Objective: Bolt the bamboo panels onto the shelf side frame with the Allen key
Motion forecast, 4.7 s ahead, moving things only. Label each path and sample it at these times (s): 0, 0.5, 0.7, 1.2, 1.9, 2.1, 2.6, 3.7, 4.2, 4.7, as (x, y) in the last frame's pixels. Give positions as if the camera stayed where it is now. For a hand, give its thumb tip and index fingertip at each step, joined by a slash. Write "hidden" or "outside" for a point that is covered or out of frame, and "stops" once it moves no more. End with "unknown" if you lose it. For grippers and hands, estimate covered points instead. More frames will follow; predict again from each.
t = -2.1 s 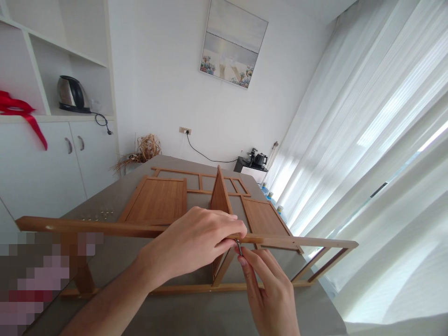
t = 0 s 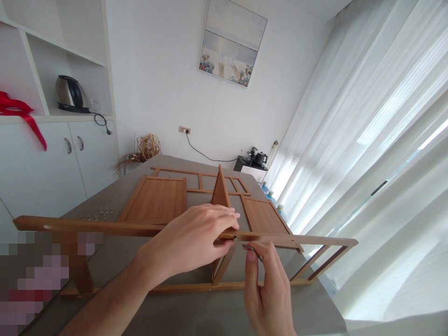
bamboo shelf panel: (221, 201) (221, 201) (221, 201) (221, 201) (219, 200) (218, 200) (218, 200) (220, 198) (229, 180) (228, 173)
Allen key: (252, 251) (245, 257) (245, 256) (243, 255) (239, 272) (247, 275) hidden hidden hidden hidden
left hand: (230, 239)/(236, 233) (225, 237)/(237, 224) (225, 237)/(237, 225) (226, 238)/(238, 225) (225, 234)/(234, 227) (223, 235)/(232, 230) (223, 235)/(235, 225) (222, 230)/(234, 231) (236, 249)/(242, 225) (229, 210)/(227, 210)
right hand: (251, 256)/(244, 251) (237, 248)/(237, 242) (236, 247)/(237, 243) (237, 244)/(239, 245) (237, 242)/(236, 246) (250, 246)/(248, 264) (242, 260)/(240, 262) (217, 187)/(222, 187) (235, 174)/(240, 174) (231, 170)/(237, 174)

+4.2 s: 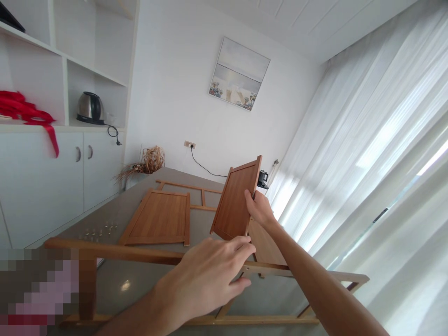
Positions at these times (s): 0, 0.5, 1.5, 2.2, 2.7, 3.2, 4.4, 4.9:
bamboo shelf panel: (236, 201) (235, 194) (223, 186) (199, 192) (196, 204) (206, 206) (218, 229) (224, 237)
left hand: (247, 278)/(252, 252) (244, 238)/(240, 236) (208, 159)/(205, 157) (214, 168)/(212, 161) (223, 183)/(224, 177) (224, 186)/(226, 180) (227, 206)/(225, 205) (233, 213)/(231, 210)
right hand: (241, 195)/(246, 195) (239, 191)/(243, 195) (245, 187)/(242, 191) (239, 186)/(248, 186) (237, 190)/(242, 204) (223, 204)/(228, 209) (219, 214)/(226, 221) (221, 216)/(223, 215)

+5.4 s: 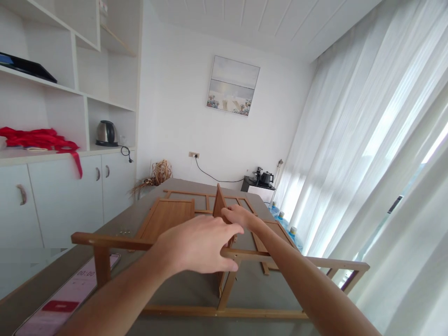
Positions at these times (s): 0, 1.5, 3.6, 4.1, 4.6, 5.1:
bamboo shelf panel: (221, 219) (220, 217) (219, 213) (217, 215) (213, 213) (212, 213)
Allen key: hidden hidden (255, 278) (257, 283) (261, 291) (260, 288)
left hand: (238, 264)/(241, 240) (232, 250)/(239, 247) (232, 251)/(239, 246) (232, 252)/(236, 251) (230, 252)/(233, 252) (231, 241)/(230, 254)
right hand: (221, 216)/(225, 213) (221, 219)/(229, 229) (250, 276)/(246, 280) unknown

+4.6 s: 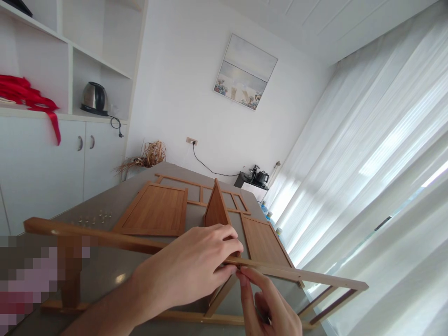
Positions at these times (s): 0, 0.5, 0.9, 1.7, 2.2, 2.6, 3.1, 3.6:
bamboo shelf panel: (217, 213) (216, 213) (218, 216) (220, 218) (228, 222) (239, 229) (231, 222) (229, 222)
Allen key: (267, 317) (267, 313) (261, 308) (256, 304) (255, 304) (262, 321) (259, 309) (258, 312)
left hand: (234, 264)/(237, 264) (238, 252)/(234, 267) (235, 245)/(233, 262) (238, 246)/(236, 262) (241, 252)/(231, 266) (246, 259)/(231, 275) (241, 255)/(231, 269) (240, 255)/(231, 271)
right hand: (245, 278)/(241, 274) (246, 276)/(244, 264) (244, 276)/(237, 274) (246, 275)/(237, 276) (245, 277)/(237, 279) (250, 287)/(241, 284) (248, 279)/(240, 279) (247, 281)/(238, 278)

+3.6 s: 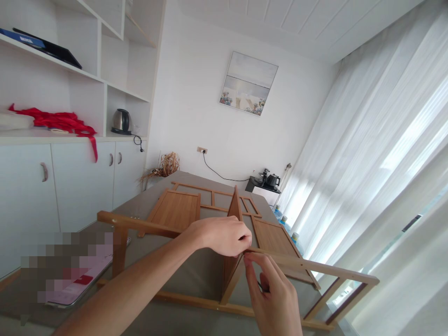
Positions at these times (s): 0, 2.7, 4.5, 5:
left hand: (245, 242)/(238, 255) (241, 249)/(242, 251) (246, 254)/(243, 258) (244, 254)/(244, 258)

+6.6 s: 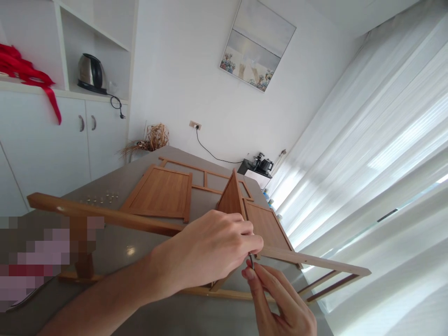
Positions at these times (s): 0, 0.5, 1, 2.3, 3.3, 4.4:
right hand: (253, 274)/(250, 271) (244, 272)/(241, 268) (253, 279)/(247, 275) (251, 278)/(244, 274) (250, 273)/(246, 275) (257, 277)/(252, 267)

